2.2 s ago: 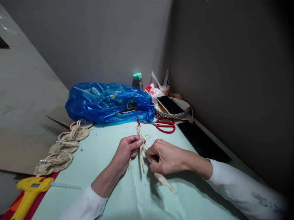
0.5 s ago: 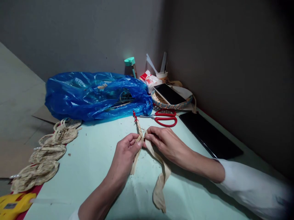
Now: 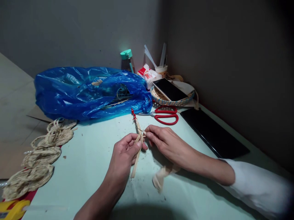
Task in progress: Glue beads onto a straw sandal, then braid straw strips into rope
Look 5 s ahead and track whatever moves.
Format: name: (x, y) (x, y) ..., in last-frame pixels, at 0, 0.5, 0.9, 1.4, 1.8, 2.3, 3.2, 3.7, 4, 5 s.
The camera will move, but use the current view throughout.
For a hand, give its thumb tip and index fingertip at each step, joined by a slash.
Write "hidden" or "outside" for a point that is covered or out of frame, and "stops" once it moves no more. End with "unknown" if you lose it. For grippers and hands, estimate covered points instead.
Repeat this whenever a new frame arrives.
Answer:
straw braid with red tie: (140, 137) (140, 138) (136, 136) (137, 135) (136, 136) (139, 136) (139, 138) (139, 140) (139, 141) (137, 143)
left hand: (146, 141)/(145, 143) (141, 136)/(141, 137) (139, 134)/(135, 140) (139, 135)/(140, 134) (138, 135)/(140, 134) (141, 136)/(141, 143) (139, 136)/(138, 144) (142, 137)/(139, 152) (143, 142)/(143, 148) (141, 142)/(141, 149)
right hand: (147, 134)/(148, 142) (145, 137)/(145, 142) (145, 147)/(148, 155) (144, 147)/(143, 144) (142, 143)/(144, 136) (142, 141)/(149, 143) (144, 134)/(146, 141) (141, 145)/(148, 149) (139, 149)/(146, 148) (136, 137)/(136, 139)

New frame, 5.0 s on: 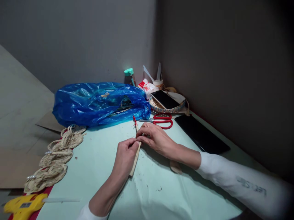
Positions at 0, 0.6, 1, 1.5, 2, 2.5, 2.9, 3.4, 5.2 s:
left hand: (141, 142)/(142, 148) (143, 142)/(144, 146) (140, 142)/(144, 145) (136, 145)/(139, 153) (147, 156)/(150, 154) (142, 137)/(138, 137) (146, 142)/(143, 145) (142, 141)/(144, 145) (141, 139)/(140, 141)
right hand: (137, 138)/(138, 140) (140, 131)/(140, 133) (137, 140)/(141, 146) (140, 140)/(146, 150) (141, 142)/(138, 145) (143, 141)/(142, 151) (145, 143)/(146, 146) (148, 157)/(142, 151) (140, 143)/(143, 153)

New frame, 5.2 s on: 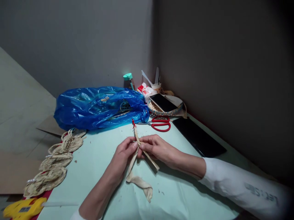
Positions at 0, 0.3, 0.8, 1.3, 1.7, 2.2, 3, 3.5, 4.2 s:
straw braid with red tie: (138, 144) (139, 143) (137, 145) (136, 145) (135, 145) (133, 145) (133, 148) (133, 146) (137, 145)
red-handled scissors: (156, 124) (156, 124) (156, 124) (154, 124) (150, 130) (149, 134) (146, 147) (150, 138) (158, 129)
left hand: (139, 141)/(138, 144) (143, 145)/(142, 150) (140, 146)/(140, 152) (139, 145)/(141, 146) (138, 145)/(140, 148) (136, 142)/(138, 145) (135, 143)/(137, 147) (136, 143)/(138, 142) (140, 145)/(141, 145)
right hand: (138, 146)/(140, 156) (141, 148)/(144, 157) (143, 142)/(149, 149) (162, 128)/(158, 126) (156, 131)/(155, 132) (146, 134)/(147, 125) (148, 151)/(149, 143) (150, 138)/(152, 137) (138, 147)/(140, 153)

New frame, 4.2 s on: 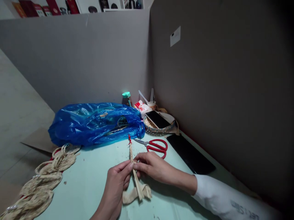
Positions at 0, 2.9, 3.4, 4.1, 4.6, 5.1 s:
long straw strip: hidden hidden hidden (119, 123) (123, 123) (128, 119)
right hand: (134, 164)/(136, 171) (126, 126)/(127, 127) (121, 130)/(123, 128) (121, 123)/(124, 126) (127, 121)/(126, 124) (140, 116)/(135, 117)

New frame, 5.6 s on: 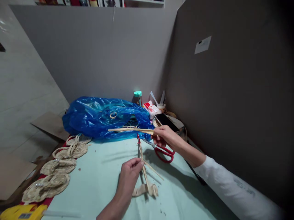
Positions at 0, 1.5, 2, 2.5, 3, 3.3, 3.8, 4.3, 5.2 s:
straw braid with red tie: (142, 160) (143, 165) (144, 166) (143, 166) (143, 165) (143, 164) (144, 167) (144, 168) (144, 162)
long straw strip: (136, 130) (140, 156) (148, 158) (154, 169) (150, 169) (154, 177) (154, 175) (158, 183) (148, 168)
left hand: (145, 161)/(145, 165) (147, 166)/(147, 167) (151, 165)/(149, 166) (148, 168)/(146, 163) (147, 162)/(144, 163) (148, 163)/(144, 169) (148, 165)/(147, 169) (150, 167)/(150, 163) (148, 168)/(148, 167)
right hand: (153, 135)/(153, 139) (142, 162)/(146, 161) (150, 156)/(147, 157) (152, 163)/(155, 169) (152, 170)/(154, 174) (151, 168)/(154, 175) (149, 166)/(152, 169) (149, 167)/(150, 170) (150, 170)/(152, 171)

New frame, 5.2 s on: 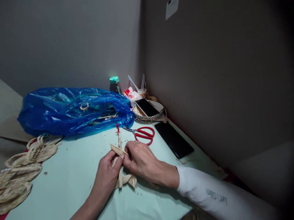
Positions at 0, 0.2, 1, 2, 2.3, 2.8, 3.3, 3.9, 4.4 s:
long straw strip: (124, 155) (132, 167) (134, 158) (136, 168) (142, 171) (127, 152) (125, 152) hidden hidden
split-off straw piece: hidden hidden (160, 103) (175, 124) stops
left hand: (125, 155)/(126, 154) (125, 155)/(126, 154) (126, 156)/(125, 159) (124, 151)/(125, 153) (123, 150)/(120, 146) (124, 150)/(123, 152) (124, 152)/(123, 153) (127, 152)/(125, 157) (125, 155)/(123, 159)
right hand: (126, 157)/(129, 157) (126, 158)/(128, 157) (156, 105)/(159, 110) (123, 144)/(123, 146) (127, 147)/(130, 149) (130, 152)/(127, 153) (127, 150)/(131, 156) (129, 154)/(130, 154) (128, 162)/(123, 157)

